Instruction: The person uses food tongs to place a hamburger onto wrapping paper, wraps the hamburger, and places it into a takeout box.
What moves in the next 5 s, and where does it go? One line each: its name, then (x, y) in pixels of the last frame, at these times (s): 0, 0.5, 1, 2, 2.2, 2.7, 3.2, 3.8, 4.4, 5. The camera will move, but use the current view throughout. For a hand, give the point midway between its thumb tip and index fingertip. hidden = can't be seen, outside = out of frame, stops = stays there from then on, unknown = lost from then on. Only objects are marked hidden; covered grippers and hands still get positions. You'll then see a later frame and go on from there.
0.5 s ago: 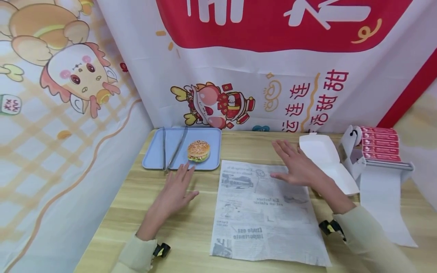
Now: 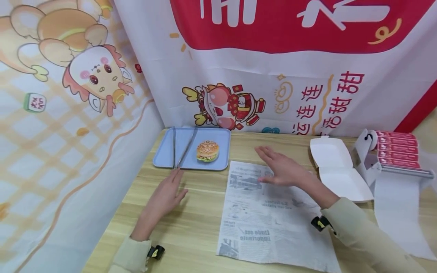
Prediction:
metal food tongs: (180, 149) (180, 149) (180, 149) (180, 145) (179, 145) (182, 144) (172, 145) (169, 140) (167, 145) (179, 146)
left hand: (182, 179) (167, 174) (155, 160) (155, 151) stops
right hand: (252, 164) (222, 174) (191, 174) (175, 150) (175, 149) (181, 149) (174, 147) (170, 146) (172, 152) (186, 152)

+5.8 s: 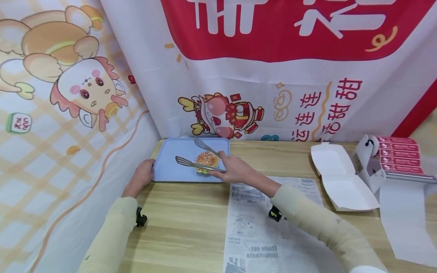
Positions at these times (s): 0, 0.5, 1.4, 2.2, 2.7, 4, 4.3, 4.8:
metal food tongs: (205, 159) (217, 161) (222, 165) (222, 166) (226, 164) (257, 173) (266, 179) (276, 189)
sesame bun hamburger: (207, 162) (207, 162) (207, 162) (208, 161) (211, 157) (237, 164) (245, 169) (254, 178)
right hand: (211, 164) (221, 166) (228, 170) (227, 169) (232, 166) (261, 177) (270, 183) (282, 192)

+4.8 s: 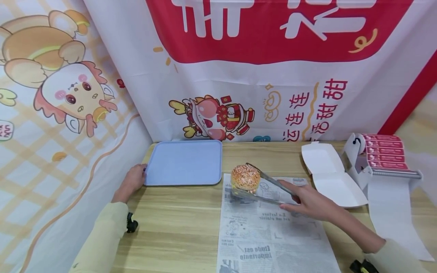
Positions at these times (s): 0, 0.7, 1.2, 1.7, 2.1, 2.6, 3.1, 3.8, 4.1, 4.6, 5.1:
metal food tongs: (267, 190) (285, 204) (293, 211) (295, 217) (294, 220) (294, 220) (298, 222) (314, 224) (310, 215) (286, 192) (253, 176)
sesame bun hamburger: (245, 179) (261, 191) (270, 200) (271, 208) (270, 211) stops
right hand: (273, 192) (292, 205) (301, 213) (303, 221) (302, 223) (302, 223) (307, 224) (322, 227) (319, 220) (294, 202) (262, 184)

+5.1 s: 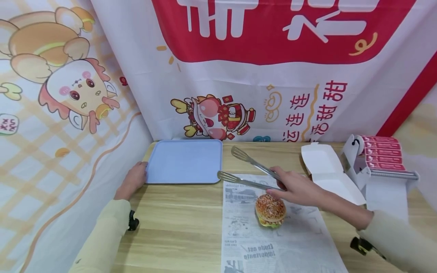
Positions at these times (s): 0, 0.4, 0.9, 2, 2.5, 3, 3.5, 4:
metal food tongs: (254, 174) (232, 160) (209, 151) (202, 158) (202, 159) (200, 162) stops
left hand: (143, 167) (143, 167) (144, 167) (143, 167) (143, 166) (149, 167) (188, 174) (237, 212)
right hand: (263, 182) (240, 167) (214, 163) (197, 164) (199, 163) (200, 153) (228, 147) (269, 174)

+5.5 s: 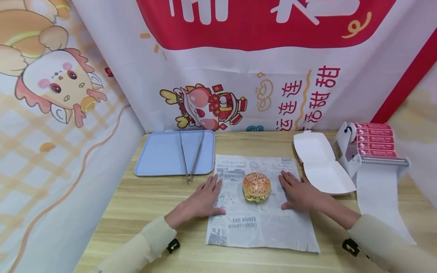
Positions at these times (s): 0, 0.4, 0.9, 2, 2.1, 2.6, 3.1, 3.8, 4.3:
sesame bun hamburger: (257, 187) (257, 187) (257, 187) (246, 179) (245, 179) (243, 181) (238, 179) (237, 183) (237, 189)
newsprint wrapping paper: (259, 202) (259, 198) (259, 197) (249, 194) (249, 194) (248, 194) (242, 193) stops
left hand: (220, 194) (215, 181) (216, 183) (210, 182) (207, 182) (209, 186) (209, 182) (228, 179) (235, 181)
right hand: (275, 191) (263, 167) (231, 157) (238, 156) (236, 156) (235, 159) (236, 159) (239, 159) (251, 162)

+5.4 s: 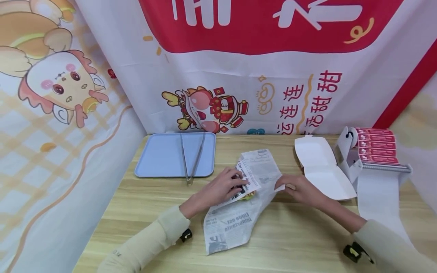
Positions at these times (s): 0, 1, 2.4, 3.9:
newsprint wrapping paper: (242, 199) (242, 197) (246, 201) (250, 203)
right hand: (275, 189) (247, 171) (245, 166) (261, 215)

